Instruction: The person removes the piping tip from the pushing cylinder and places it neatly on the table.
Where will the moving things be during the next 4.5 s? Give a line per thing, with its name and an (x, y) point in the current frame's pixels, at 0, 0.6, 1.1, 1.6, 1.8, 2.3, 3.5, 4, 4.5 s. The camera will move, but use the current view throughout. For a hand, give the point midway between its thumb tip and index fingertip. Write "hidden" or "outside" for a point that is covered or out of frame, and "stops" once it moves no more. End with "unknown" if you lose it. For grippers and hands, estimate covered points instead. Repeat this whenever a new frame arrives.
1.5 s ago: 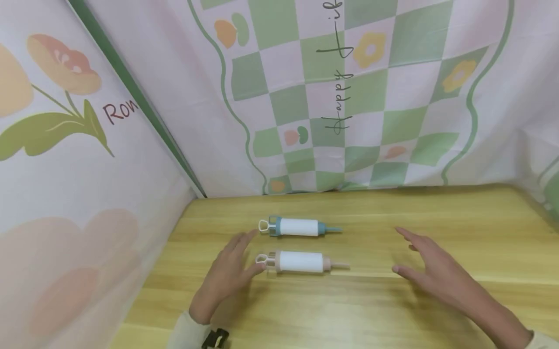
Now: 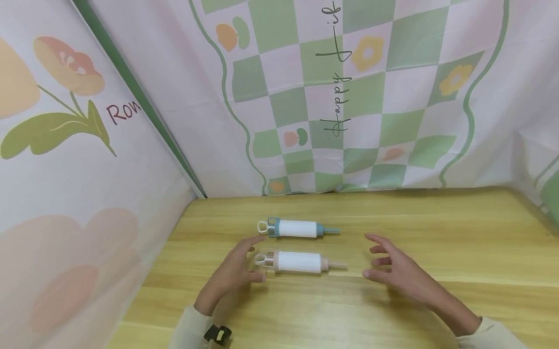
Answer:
left hand: (277, 257) (279, 257) (283, 253) (287, 253) (287, 253) (285, 252) (289, 255) (290, 257) (291, 260)
right hand: (377, 253) (368, 257) (361, 260) (353, 257) (351, 256) (345, 257) (336, 259) stops

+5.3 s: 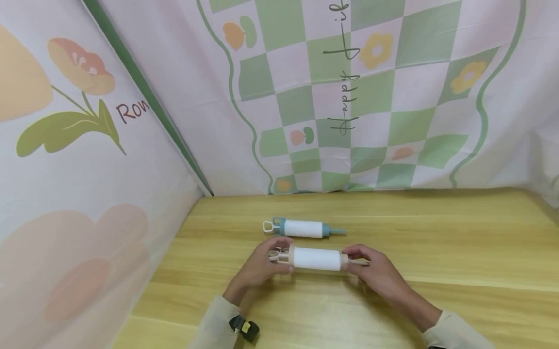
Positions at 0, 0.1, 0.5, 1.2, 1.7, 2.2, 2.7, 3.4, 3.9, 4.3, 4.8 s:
white and pink piping cylinder: (312, 258) (314, 258) (322, 257) (326, 258) stops
pink piping tip with collar: (350, 261) (354, 261) (362, 260) (368, 260) (368, 257) stops
left hand: (304, 254) (306, 254) (313, 253) stops
right hand: (352, 257) (356, 257) (364, 257) (372, 257) (377, 249) (376, 252) (373, 249) stops

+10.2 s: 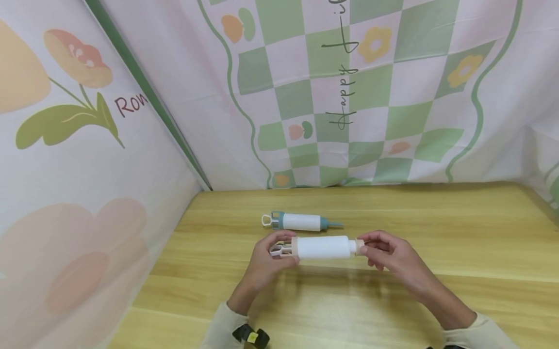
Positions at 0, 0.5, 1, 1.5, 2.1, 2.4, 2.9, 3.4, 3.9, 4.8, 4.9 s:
white and pink piping cylinder: (318, 247) (312, 247) (305, 243) (297, 247) (282, 249) (282, 251) stops
left hand: (309, 247) (303, 247) (295, 242) (287, 245) (273, 247) (275, 250) (275, 252) (275, 253) (275, 256) (273, 245) (275, 244)

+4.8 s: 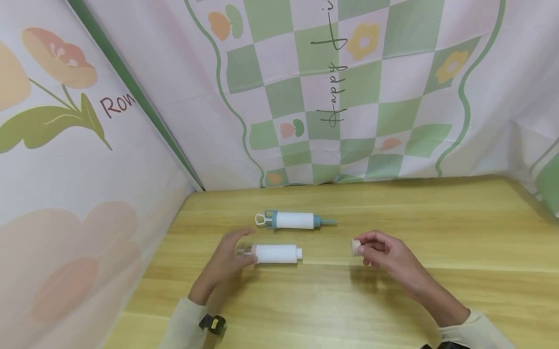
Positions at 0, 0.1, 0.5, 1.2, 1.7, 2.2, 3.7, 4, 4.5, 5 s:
pink piping tip with collar: (356, 247) (356, 247) (356, 248) (355, 248) (353, 248) (352, 250) (348, 252) stops
left hand: (267, 244) (268, 243) (277, 240) (292, 239) (306, 242) (313, 241) (349, 251) (353, 252) stops

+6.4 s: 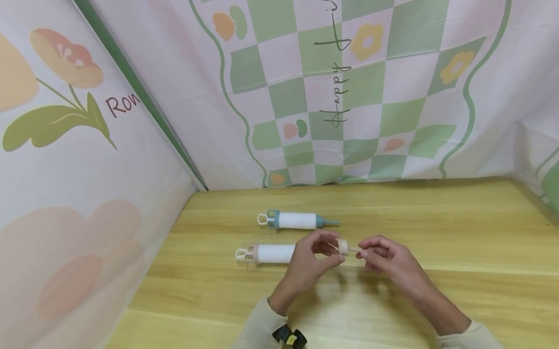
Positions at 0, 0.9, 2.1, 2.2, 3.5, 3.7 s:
right hand: (373, 248) (372, 250) (366, 251) (366, 251) (360, 247) (360, 247)

